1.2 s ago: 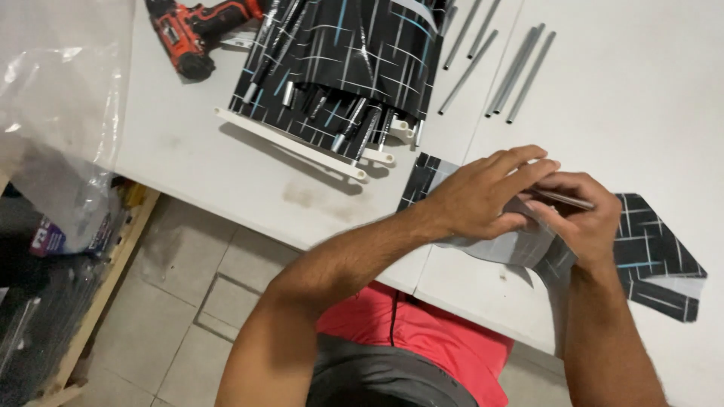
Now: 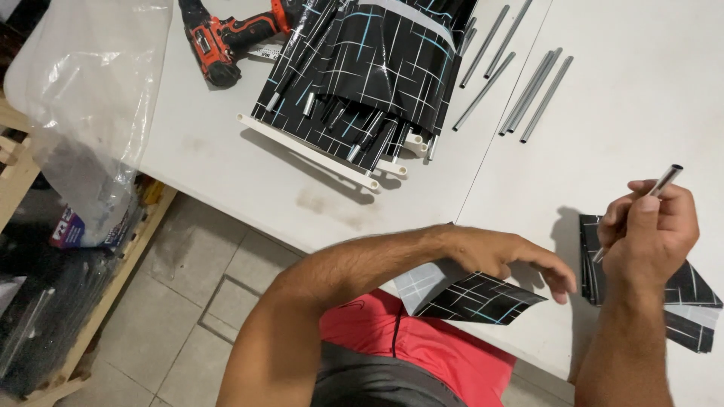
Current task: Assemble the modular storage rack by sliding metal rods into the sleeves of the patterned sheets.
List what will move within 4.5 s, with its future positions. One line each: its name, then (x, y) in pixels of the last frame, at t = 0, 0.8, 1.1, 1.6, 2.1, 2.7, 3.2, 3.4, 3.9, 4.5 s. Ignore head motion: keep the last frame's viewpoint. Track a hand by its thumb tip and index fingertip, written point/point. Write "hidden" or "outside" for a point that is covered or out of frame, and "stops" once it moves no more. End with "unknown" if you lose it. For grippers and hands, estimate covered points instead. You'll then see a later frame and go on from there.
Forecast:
black patterned sheet with gray backing: (464, 291) (487, 249) (498, 254) (498, 259) (466, 256) stops
short silver metal rod: (637, 215) (616, 224) (581, 213) (572, 215) (580, 220) (578, 220) (579, 220) (582, 219) (589, 216) (594, 213)
left hand: (502, 277)/(571, 291) (532, 199)/(540, 188) (520, 195)/(529, 185) (526, 189)/(537, 194) (527, 189)/(531, 201) (529, 192)/(531, 198) (528, 191)/(530, 197) (530, 189)/(529, 195) (538, 189)/(529, 192) (535, 193)/(530, 199)
right hand: (650, 190)/(636, 190) (609, 230)/(591, 197) (534, 215)/(551, 204) (557, 219)/(554, 204) (568, 210)/(554, 200) (567, 211)/(552, 198) (568, 211)/(553, 198) (568, 211)/(554, 197) (575, 207)/(564, 196) (578, 206)/(574, 199)

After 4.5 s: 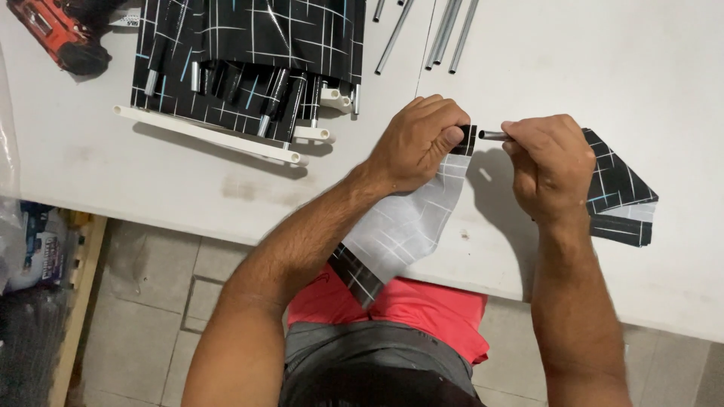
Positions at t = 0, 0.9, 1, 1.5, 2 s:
short silver metal rod: (526, 139) (527, 141) (527, 141) (530, 139) (545, 138)
left hand: (458, 133)/(460, 138) (457, 140)/(464, 148) (457, 139)/(464, 149) (459, 140)/(464, 145) (470, 145)/(472, 145)

